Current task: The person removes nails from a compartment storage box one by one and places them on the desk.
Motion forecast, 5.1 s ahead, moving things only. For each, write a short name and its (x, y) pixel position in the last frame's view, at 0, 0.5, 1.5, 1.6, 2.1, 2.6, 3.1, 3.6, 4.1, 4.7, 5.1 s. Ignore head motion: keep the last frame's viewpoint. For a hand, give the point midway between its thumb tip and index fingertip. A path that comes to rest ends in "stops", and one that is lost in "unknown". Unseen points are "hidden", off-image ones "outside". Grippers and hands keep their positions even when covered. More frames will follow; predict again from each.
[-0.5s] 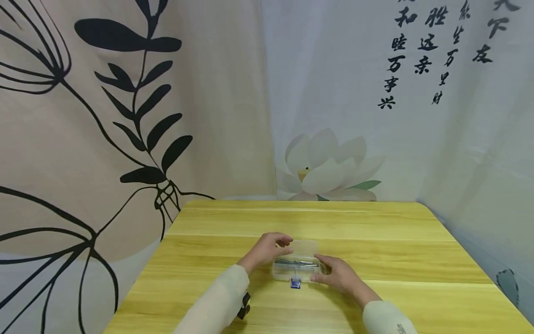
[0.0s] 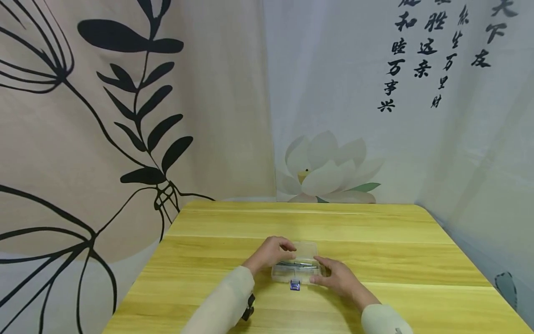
left hand: (290, 253) (290, 256) (291, 261) (291, 261) (291, 262) (290, 263) (289, 262) (289, 266) (289, 266) (280, 257) (271, 244)

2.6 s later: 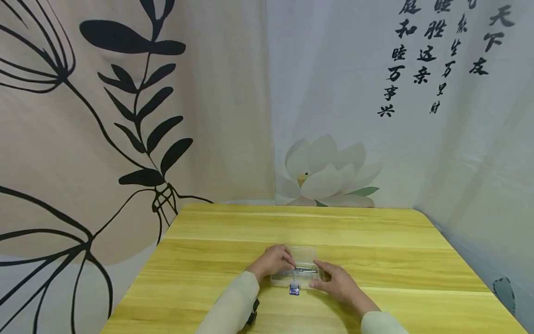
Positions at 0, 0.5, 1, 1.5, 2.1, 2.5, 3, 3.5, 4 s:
silver metal nail: hidden hidden hidden hidden hidden (284, 250) (268, 246) (255, 251) (250, 254)
left hand: (290, 267) (288, 266) (288, 269) (288, 270) (280, 261) (271, 247) (256, 243) (243, 247) (239, 250)

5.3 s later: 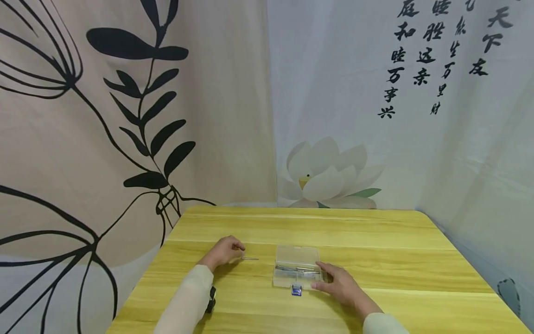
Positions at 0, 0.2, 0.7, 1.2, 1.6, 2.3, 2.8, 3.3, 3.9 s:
left hand: (240, 252) (243, 247) (258, 245) (272, 247) (283, 254) (290, 264) (291, 266) (288, 267) (286, 268)

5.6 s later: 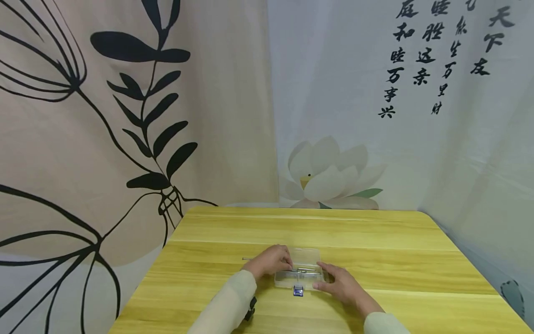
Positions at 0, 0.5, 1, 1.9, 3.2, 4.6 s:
silver metal nail: hidden (283, 244) (271, 236) (254, 239) (252, 247) (252, 250)
left hand: (287, 268) (275, 244) (264, 236) (246, 238) (244, 246) (246, 249)

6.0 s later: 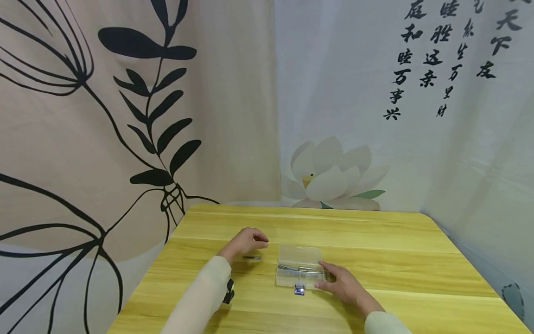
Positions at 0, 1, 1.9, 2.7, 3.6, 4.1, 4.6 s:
left hand: (263, 243) (285, 253) (294, 263) (294, 266) stops

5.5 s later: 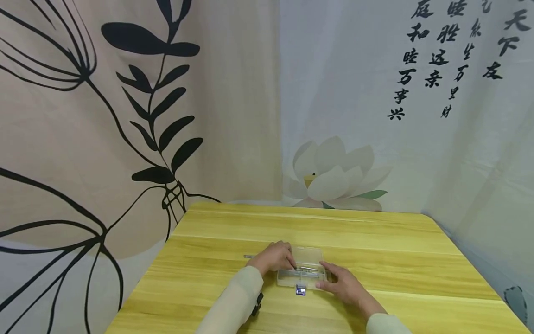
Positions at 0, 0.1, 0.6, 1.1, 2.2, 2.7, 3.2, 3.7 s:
silver metal nail: hidden hidden hidden hidden (288, 250) (276, 243) (267, 243) (257, 249)
left hand: (290, 270) (290, 270) (289, 270) (290, 269) (279, 250) (269, 242) (260, 242) (249, 248)

